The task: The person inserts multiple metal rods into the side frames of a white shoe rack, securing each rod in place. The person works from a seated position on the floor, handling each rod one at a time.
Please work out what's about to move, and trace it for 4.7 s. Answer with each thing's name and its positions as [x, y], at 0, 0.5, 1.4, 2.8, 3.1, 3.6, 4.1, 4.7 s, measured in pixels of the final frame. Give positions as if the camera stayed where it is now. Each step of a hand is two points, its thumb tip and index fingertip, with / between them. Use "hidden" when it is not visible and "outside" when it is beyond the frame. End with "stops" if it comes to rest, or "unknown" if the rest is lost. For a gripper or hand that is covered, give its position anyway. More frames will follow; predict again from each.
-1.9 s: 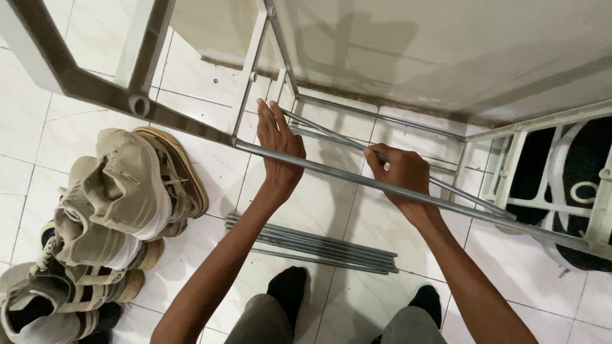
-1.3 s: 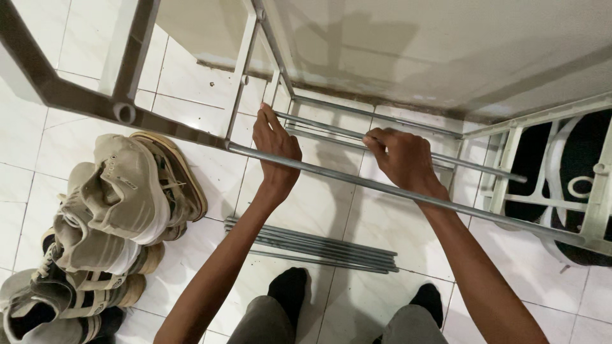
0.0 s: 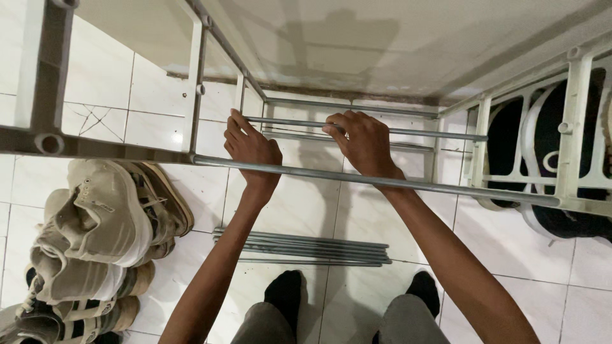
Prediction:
gray metal rod: [364, 128] [367, 131] [357, 127] [353, 130] [352, 130] [349, 132] [346, 139] [341, 145]
left hand: [264, 143]/[231, 112] [266, 144]/[234, 111] [392, 147]/[405, 117] [463, 148]/[473, 136] [463, 147]/[472, 135] [460, 142]/[465, 134] [471, 132]/[460, 133] [453, 136]/[464, 129]
right hand: [323, 126]/[331, 124] [326, 126]/[330, 132] [418, 136]/[431, 118] [425, 174]/[464, 145] [424, 173]/[461, 146] [423, 169]/[464, 146] [428, 167]/[462, 139] [425, 167]/[464, 144]

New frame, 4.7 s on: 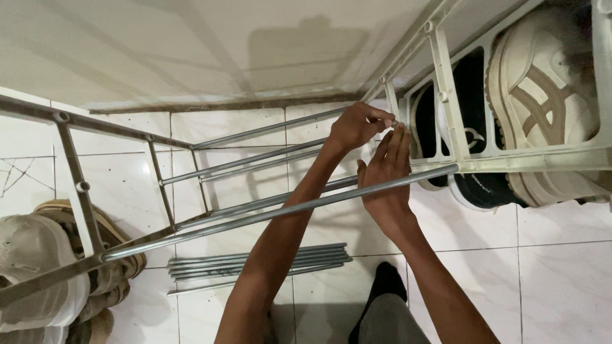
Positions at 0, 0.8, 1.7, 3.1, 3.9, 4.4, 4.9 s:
left hand: [385, 126]/[394, 117] [390, 126]/[386, 105] [378, 131]/[389, 105] [372, 132]/[383, 112] [344, 135]/[335, 131] [348, 136]/[334, 134] [333, 137]/[320, 132]
right hand: [360, 163]/[392, 134] [358, 163]/[392, 130] [369, 148]/[391, 119] [355, 155]/[384, 120] [348, 159]/[380, 122] [345, 135]/[403, 105] [343, 133]/[397, 113]

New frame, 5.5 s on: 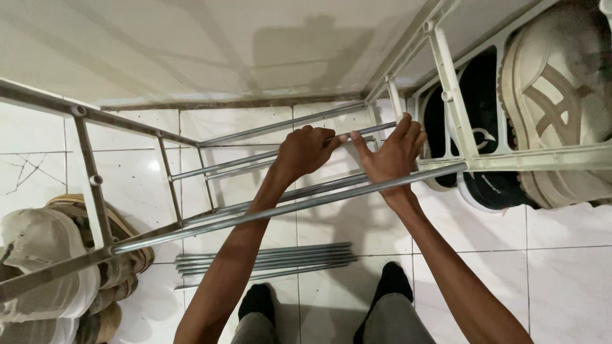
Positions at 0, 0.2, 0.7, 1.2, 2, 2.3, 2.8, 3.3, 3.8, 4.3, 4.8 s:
gray metal rod: [284, 151] [282, 148] [287, 139] [291, 130] stops
gray metal rod: hidden hidden hidden hidden [259, 263] [259, 263] [259, 260] [270, 242] [283, 211] [238, 159] [274, 124]
white shoe rack: [285, 168] [283, 166] [291, 152] stops
left hand: [344, 138]/[328, 150] [344, 135]/[325, 147] [344, 127]/[333, 126] [312, 152]/[310, 132] [290, 220]/[288, 217] [285, 242]/[280, 235] [284, 243]/[279, 238] [304, 229]/[298, 225] [331, 207]/[331, 201] [288, 149]/[285, 139] [241, 116]/[244, 102]
right hand: [350, 137]/[402, 119] [346, 132]/[402, 112] [333, 155]/[356, 123] [338, 149]/[360, 120] [322, 238]/[323, 227] [329, 246]/[328, 238] [330, 247]/[332, 243] [322, 234]/[326, 223] [347, 203]/[354, 201] [321, 156]/[327, 144] [332, 118]/[335, 105]

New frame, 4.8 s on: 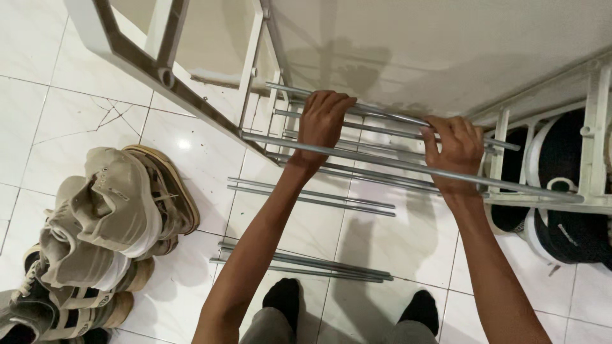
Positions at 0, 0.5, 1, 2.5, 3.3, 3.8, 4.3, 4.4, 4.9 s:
gray metal rod: [392, 116] [402, 106] [399, 102] [389, 91] [391, 88] [393, 87] [393, 87] [395, 90] [382, 88]
white shoe rack: [384, 143] [384, 143] [384, 143] [375, 141] [376, 140] [375, 137] [381, 130] stops
left hand: [344, 109]/[352, 98] [326, 94]/[324, 78] [292, 98]/[267, 75] [290, 108]/[269, 74] [292, 108]/[270, 76] [292, 112]/[270, 76] [311, 103]/[307, 81] [332, 111]/[336, 90] [391, 115]/[406, 95]
right hand: [421, 129]/[427, 119] [396, 112]/[394, 103] [387, 109]/[387, 101] [385, 98]/[387, 97] [387, 103]/[392, 88] [384, 94]/[391, 89] [385, 97]/[389, 89] [392, 101]/[395, 89] [455, 119]/[470, 108]

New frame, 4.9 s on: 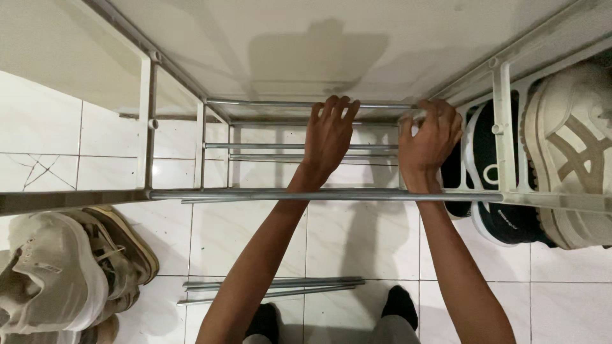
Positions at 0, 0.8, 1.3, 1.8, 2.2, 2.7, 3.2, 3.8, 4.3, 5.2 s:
gray metal rod: [320, 105] [322, 106] [323, 106] [324, 106] [328, 110] [330, 109] [332, 114] [328, 117] [331, 120] [330, 124]
white shoe rack: [316, 158] [323, 154] [327, 154] [332, 153] [330, 159] [334, 157] [337, 160] [342, 162] [347, 164] [344, 169]
left hand: [342, 124]/[353, 101] [347, 110]/[351, 103] [357, 115]/[356, 104] [355, 110]/[355, 106] [370, 115]/[371, 107] [362, 117]/[375, 107] [379, 126]/[395, 108] [417, 128]/[435, 116] [416, 129]/[441, 113] [428, 136]/[436, 126]
right hand: [407, 119]/[420, 106] [425, 133]/[443, 107] [429, 135]/[443, 108] [430, 131]/[443, 105] [434, 132]/[449, 107] [437, 134]/[456, 105] [436, 140]/[457, 117] [444, 117]/[451, 117] [452, 112]/[455, 114] [449, 122]/[455, 124]

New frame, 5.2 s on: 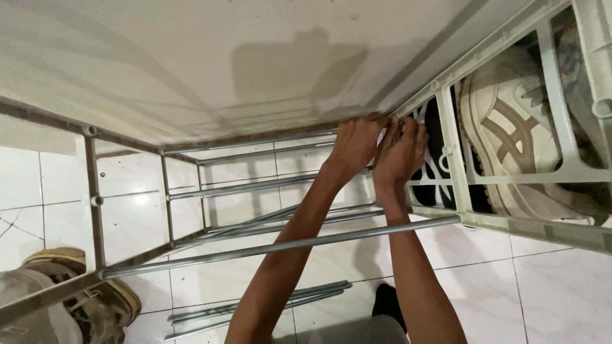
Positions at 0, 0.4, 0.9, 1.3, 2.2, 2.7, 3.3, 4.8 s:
left hand: [378, 136]/[384, 124] [386, 136]/[390, 118] [386, 134]/[392, 108] [383, 136]/[394, 113] [374, 135]/[392, 115] [375, 126]/[394, 112] [384, 124]/[381, 112] [379, 129]/[388, 121]

